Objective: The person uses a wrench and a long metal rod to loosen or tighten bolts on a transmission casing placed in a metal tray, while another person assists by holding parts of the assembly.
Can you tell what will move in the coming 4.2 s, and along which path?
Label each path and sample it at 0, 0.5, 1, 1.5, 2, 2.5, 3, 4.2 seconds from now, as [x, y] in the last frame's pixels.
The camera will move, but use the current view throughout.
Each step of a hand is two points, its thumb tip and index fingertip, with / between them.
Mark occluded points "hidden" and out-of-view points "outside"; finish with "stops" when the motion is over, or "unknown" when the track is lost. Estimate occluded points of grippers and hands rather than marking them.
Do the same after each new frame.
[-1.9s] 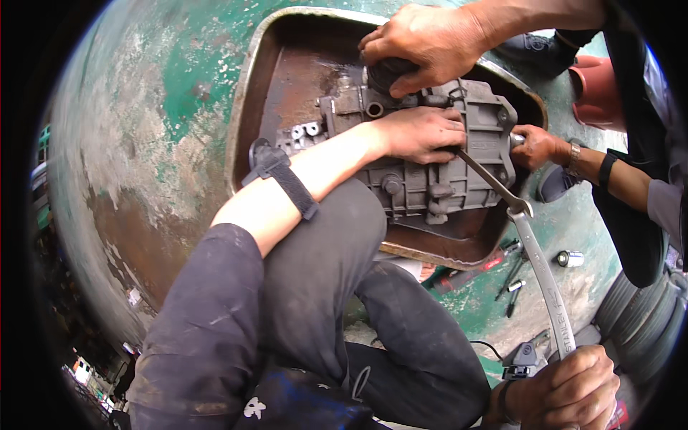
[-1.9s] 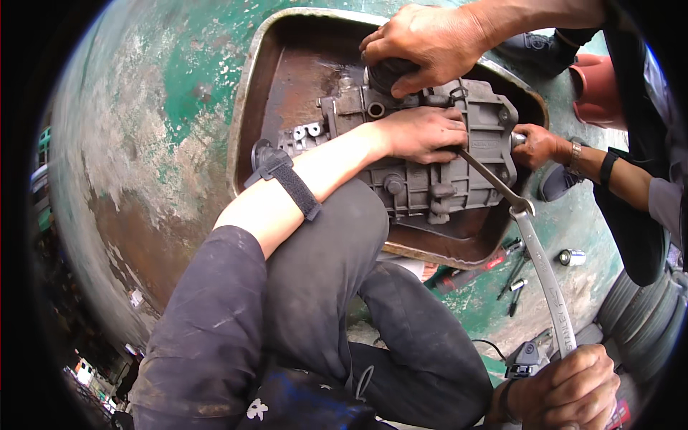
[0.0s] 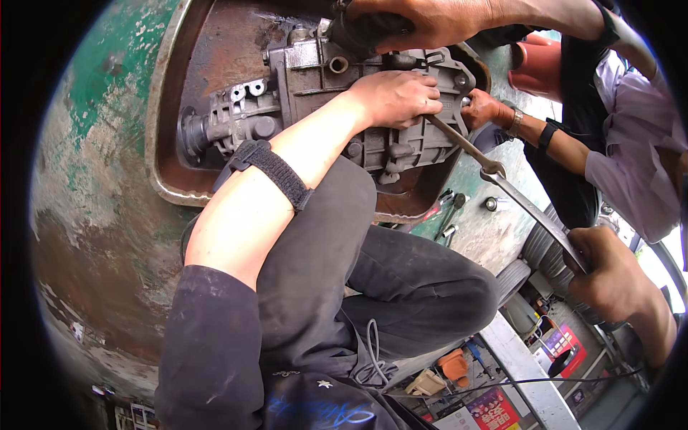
short dark combination wrench: [460, 142] [460, 143] [460, 143] [460, 144] [454, 155] [410, 153] [408, 153] [443, 98]
long silver combination wrench: [541, 217] [543, 201] [543, 211] [542, 219] [505, 242] [422, 230] hidden hidden
left hand: [415, 117]/[422, 106] [410, 118]/[422, 108] [410, 117]/[422, 107] [408, 116]/[422, 105] [405, 114]/[417, 104] [401, 121]/[413, 108] [391, 114]/[409, 110] [407, 105]/[412, 95]
right hand: [578, 286]/[582, 272] [590, 255]/[597, 239] [588, 275]/[591, 258] [563, 278]/[563, 265] [531, 295]/[534, 286] [427, 263]/[433, 250] [410, 197]/[415, 184] [457, 133]/[459, 143]

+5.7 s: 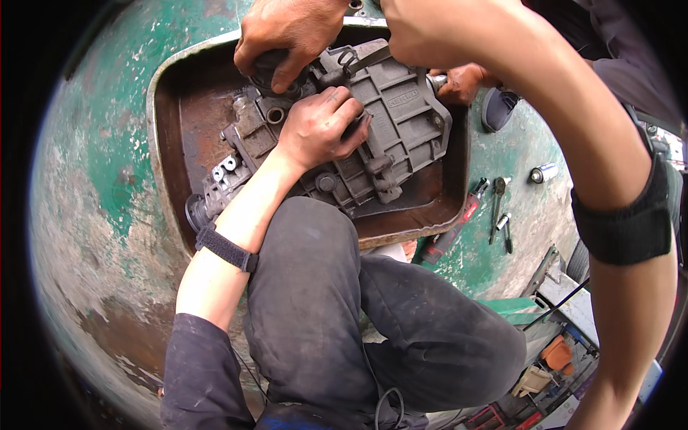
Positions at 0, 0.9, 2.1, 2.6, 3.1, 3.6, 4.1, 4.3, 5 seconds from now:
short dark combination wrench: [373, 56] hidden [412, 58] [400, 129] [404, 146] [400, 162] [405, 172] [416, 173] [410, 172]
left hand: [362, 116]/[356, 109] [349, 101]/[341, 86] [364, 119]/[336, 74] [358, 128]/[334, 72] [348, 135]/[338, 95] [349, 111]/[319, 65] [364, 116]/[335, 70] [358, 107]/[338, 70] [362, 109]/[331, 57]
right hand: [402, 33]/[411, 35] [355, 28]/[362, 26] [443, 59]/[450, 59] [424, 155]/[433, 157] [440, 176]/[439, 173] [435, 187]/[434, 184] [432, 194]/[433, 192] [437, 199]/[438, 197] [430, 198]/[431, 198]

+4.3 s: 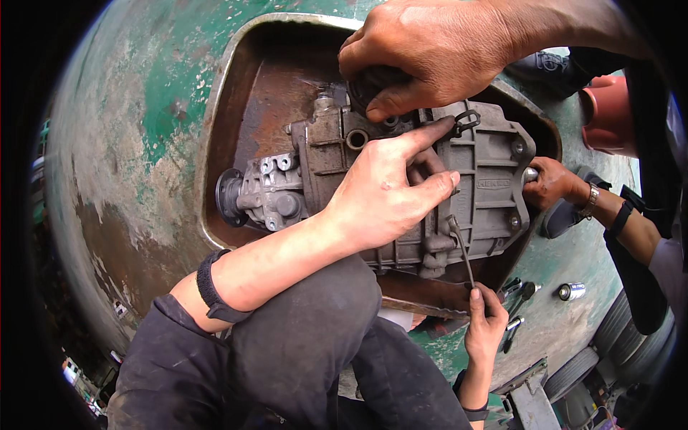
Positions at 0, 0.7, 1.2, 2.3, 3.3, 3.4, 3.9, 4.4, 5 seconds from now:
short dark combination wrench: [464, 255] [459, 252] [458, 251] [454, 258] [492, 226] [484, 221] [474, 176] [471, 171] [482, 164]
long silver combination wrench: hidden hidden hidden hidden hidden hidden hidden [530, 334] [563, 309]
left hand: [453, 179]/[448, 123] [456, 184]/[447, 105] [454, 175]/[445, 117] [446, 146]/[426, 109] [450, 168]/[452, 120] [443, 168]/[444, 123] [429, 160]/[429, 112] stops
right hand: [472, 290]/[473, 288] [466, 287]/[466, 285] [464, 285]/[464, 283] [453, 296]/[455, 295] [485, 266]/[495, 273] [488, 264]/[501, 266] [480, 226]/[487, 205] [482, 231]/[481, 205] [503, 207]/[505, 201]

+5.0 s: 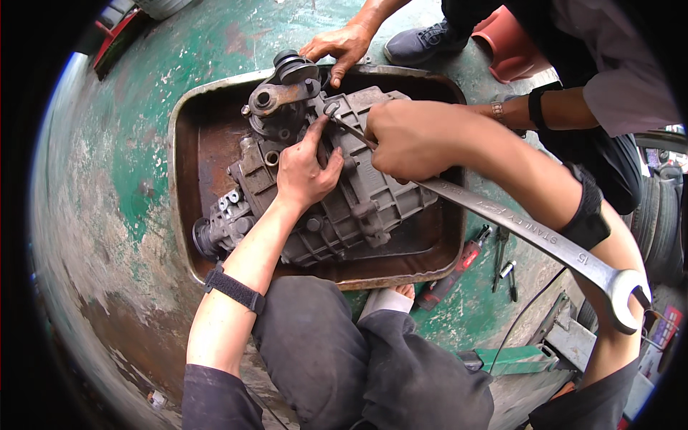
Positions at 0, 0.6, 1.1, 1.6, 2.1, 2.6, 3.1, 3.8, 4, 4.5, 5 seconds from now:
short dark combination wrench: [359, 133] [361, 154] [362, 136] [377, 147] [372, 157] [375, 151] [373, 153] [377, 153] stops
long silver combination wrench: [500, 215] [487, 217] [508, 201] [519, 217] [468, 265] [512, 195] [508, 207] [502, 209] [500, 212] [485, 225] [476, 224]
left hand: [339, 151]/[323, 114] [337, 161]/[343, 131] [335, 126]/[338, 122] [335, 124]/[345, 119] [329, 125]/[345, 119] [330, 126]/[346, 119] [320, 132]/[345, 120] [315, 132]/[350, 120] [318, 130]/[353, 119] [327, 136]/[352, 124] [331, 135]/[355, 125]
right hand: [389, 156]/[397, 152] [371, 158]/[372, 163] [383, 154]/[378, 161] [586, 156]/[498, 128] outside/[523, 391] [660, 245]/[626, 265] [633, 301]/[613, 292] [619, 320]/[603, 295] [611, 325]/[598, 310] [588, 358]/[576, 343] [575, 360]/[566, 344]

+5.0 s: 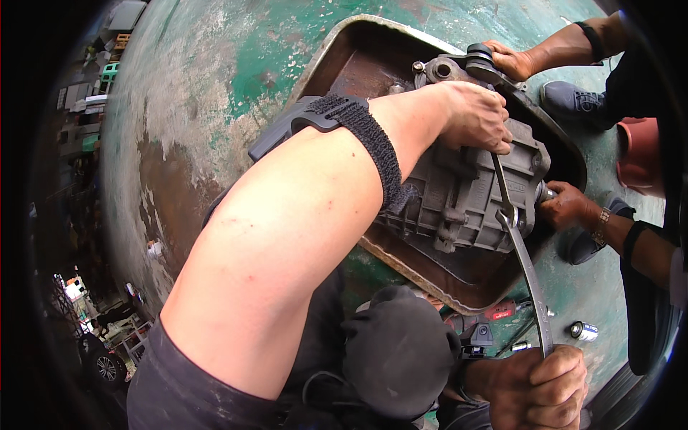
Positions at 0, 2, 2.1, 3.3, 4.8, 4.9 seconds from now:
short dark combination wrench: [502, 183] [493, 190] [490, 187] [467, 285] [505, 83] [503, 80]
long silver combination wrench: [535, 292] [430, 260] [425, 260] [482, 333] [577, 119] [577, 113]
left hand: [465, 136]/[489, 141] [469, 132]/[495, 133] [466, 134]/[492, 133] [440, 243]/[467, 236] [377, 154]/[387, 98] [376, 153]/[386, 96]
right hand: outside [456, 271]/[466, 255] [455, 261]/[462, 246] [465, 321]/[467, 302] [515, 64]/[513, 74] [509, 58]/[504, 70]

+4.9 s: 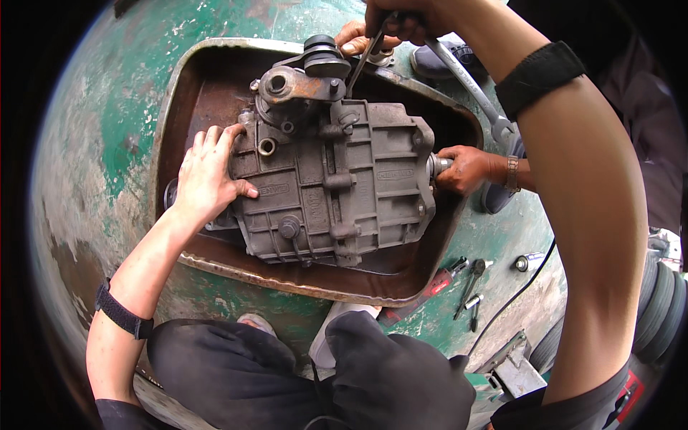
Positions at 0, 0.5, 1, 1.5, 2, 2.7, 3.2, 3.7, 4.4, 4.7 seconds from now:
short dark combination wrench: [361, 62] [359, 57] [350, 45] [367, 71] [372, 67] [358, 74] [358, 65] [357, 55] [365, 63] [365, 61]
long silver combination wrench: [457, 71] [435, 48] [403, 35] [404, 28] [441, 61] [429, 99] [405, 104] [457, 59] [419, 288] [402, 257]
left hand: [247, 192]/[239, 127] [250, 198]/[239, 130] [247, 196]/[241, 126] [245, 191]/[241, 121] [232, 180]/[241, 122] [279, 34]/[297, 23] [352, 64]/[352, 83] [369, 69]/[360, 85] [374, 72]/[355, 76] [374, 69]/[357, 77]
right hand: [366, 36]/[361, 51] [352, 29]/[342, 44] [359, 38]/[356, 52] [362, 46]/[363, 59] [393, 53]/[402, 65] [346, 54]/[357, 66] [312, 25]/[338, 51] outside/[436, 24] [438, 256]/[413, 262] [403, 261]/[368, 244]

